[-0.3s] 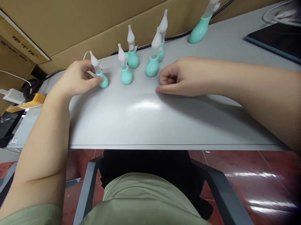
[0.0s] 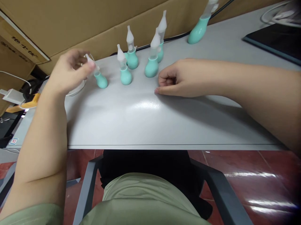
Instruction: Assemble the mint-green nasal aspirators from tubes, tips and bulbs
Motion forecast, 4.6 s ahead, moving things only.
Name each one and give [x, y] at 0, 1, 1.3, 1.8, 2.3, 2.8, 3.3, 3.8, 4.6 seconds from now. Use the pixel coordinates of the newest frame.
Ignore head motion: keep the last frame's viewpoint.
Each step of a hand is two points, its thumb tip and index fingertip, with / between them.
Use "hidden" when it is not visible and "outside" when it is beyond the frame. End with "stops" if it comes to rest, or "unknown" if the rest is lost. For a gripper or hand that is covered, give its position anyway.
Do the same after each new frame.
mint-green bulb: [102, 81] [132, 95] [143, 97] [142, 97] [141, 98] [141, 101] [138, 106] [132, 111] [130, 109]
clear connector tube: [96, 70] [119, 84] [132, 89] [131, 89] [130, 91] [129, 93] [124, 90] [123, 88] [107, 78]
white nozzle tip: [90, 61] [109, 77] [123, 84] [121, 84] [120, 85] [119, 86] [113, 79] [118, 79] [104, 67]
left hand: [100, 63]/[92, 58] [123, 83]/[116, 77] [134, 93]/[132, 86] [133, 92]/[128, 86] [135, 95]/[127, 89] [141, 100]/[132, 91] [132, 94]/[127, 84] [129, 95]/[137, 69] [124, 89]/[116, 79]
right hand: [154, 94]/[166, 89] [133, 104]/[129, 83] [134, 100]/[132, 97] [134, 101]/[132, 100] [135, 105]/[132, 103] [137, 108]/[136, 106] [137, 111]/[133, 111] [133, 117]/[127, 109] [132, 113]/[132, 106]

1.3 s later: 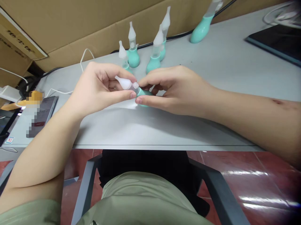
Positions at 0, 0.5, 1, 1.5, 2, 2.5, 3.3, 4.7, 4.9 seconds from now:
mint-green bulb: [145, 97] [144, 96] [143, 98] [144, 100] [140, 105] [134, 111] [131, 109] hidden [111, 90]
clear connector tube: [135, 88] [133, 88] [133, 90] [132, 92] [128, 89] [126, 87] [110, 76] [117, 98] [114, 99]
white nozzle tip: [124, 83] [122, 82] [121, 83] [121, 85] [115, 77] [120, 78] [107, 64] [123, 93] [121, 94]
left hand: [135, 92]/[134, 85] [134, 91]/[129, 85] [137, 94]/[128, 88] [144, 100]/[133, 90] [134, 93]/[129, 83] [131, 94]/[139, 68] [127, 88]/[118, 77] [128, 104]/[117, 107] [124, 105]/[119, 109]
right hand: [135, 100]/[133, 97] [135, 101]/[133, 99] [136, 105]/[134, 102] [138, 107]/[138, 106] [138, 111]/[134, 110] [134, 117]/[128, 108] [133, 112]/[133, 105] [115, 97]/[125, 92] [111, 97]/[124, 95]

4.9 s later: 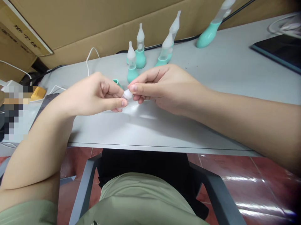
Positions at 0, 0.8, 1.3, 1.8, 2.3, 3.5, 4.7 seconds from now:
clear connector tube: [123, 98] [110, 96] [119, 91] [122, 94] [123, 97] [113, 101] [113, 102]
white nozzle tip: [128, 94] [120, 114] [122, 117] [122, 117] [122, 117] [122, 117] [125, 83]
small clear valve cap: hidden [114, 95] [125, 90] [127, 92] [127, 95] [130, 104] [128, 106]
left hand: [130, 105]/[124, 108] [113, 105]/[115, 98] [136, 103]/[122, 93] [137, 103]/[123, 93] [133, 109]/[126, 97] [113, 107]/[114, 100] [125, 90]/[115, 89]
right hand: [119, 96]/[132, 95] [125, 114]/[120, 116] [116, 95]/[129, 95] [116, 95]/[132, 96] [121, 95]/[133, 98] [136, 101]/[135, 102] [123, 92]/[134, 84]

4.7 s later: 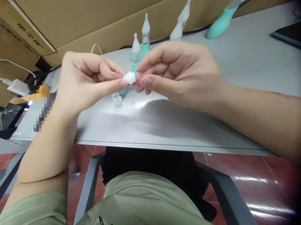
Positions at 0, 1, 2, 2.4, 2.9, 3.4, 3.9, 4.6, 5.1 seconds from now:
white nozzle tip: [129, 78] [134, 88] [133, 86] [133, 79] [133, 80] [133, 85] [132, 87] [116, 113] [118, 112]
small translucent valve insert: hidden hidden hidden hidden hidden hidden [137, 86] [132, 111] [133, 112]
left hand: [130, 85]/[119, 85] [146, 97]/[135, 87] [140, 96]/[133, 87] [136, 88]/[133, 81] [137, 87]/[134, 81] [141, 93]/[134, 86] [146, 92]/[133, 89] [111, 112]/[114, 119] [118, 114]/[119, 111]
right hand: [128, 88]/[139, 78] [132, 97]/[141, 90] [129, 96]/[141, 87] [126, 87]/[134, 82] [120, 88]/[136, 84] [124, 97]/[140, 83] [124, 94]/[140, 86] [135, 106]/[131, 113] [131, 110]/[131, 110]

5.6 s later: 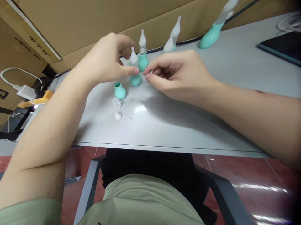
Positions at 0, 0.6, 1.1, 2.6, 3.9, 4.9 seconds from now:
mint-green bulb: [135, 79] [151, 78] [151, 86] hidden [151, 89] [151, 89]
clear connector tube: [135, 66] [140, 70] [137, 78] [140, 93] [146, 77] [155, 61]
white nozzle tip: [134, 57] [131, 64] [127, 72] [130, 79] [131, 75] [136, 88]
left hand: [136, 75]/[135, 52] [158, 81]/[137, 70] [151, 88]/[136, 77] [157, 92]/[138, 85] [147, 84]/[140, 73] [141, 97]/[148, 89]
right hand: [142, 78]/[143, 79] [136, 86]/[140, 78] [139, 94]/[138, 92] unknown

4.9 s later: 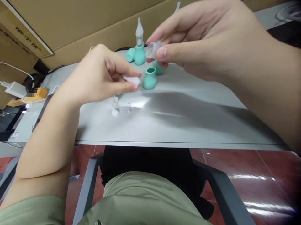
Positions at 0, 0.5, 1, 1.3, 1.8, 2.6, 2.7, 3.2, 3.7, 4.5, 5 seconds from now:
clear connector tube: [154, 50] [147, 64] [145, 63] [144, 63] [142, 67] [143, 74] [142, 74] [141, 72] [142, 74] [144, 75] [148, 87]
white nozzle tip: [133, 81] [143, 96] [153, 112] stops
right hand: [148, 60]/[149, 47] [142, 76]/[148, 62] [135, 78]/[154, 59] [125, 75]/[150, 64] [133, 69]/[147, 66] [138, 73]/[147, 75] [138, 72]/[145, 76] [137, 67]/[145, 66] [137, 66]/[148, 71] [147, 73]/[152, 74] [149, 80]/[158, 85]

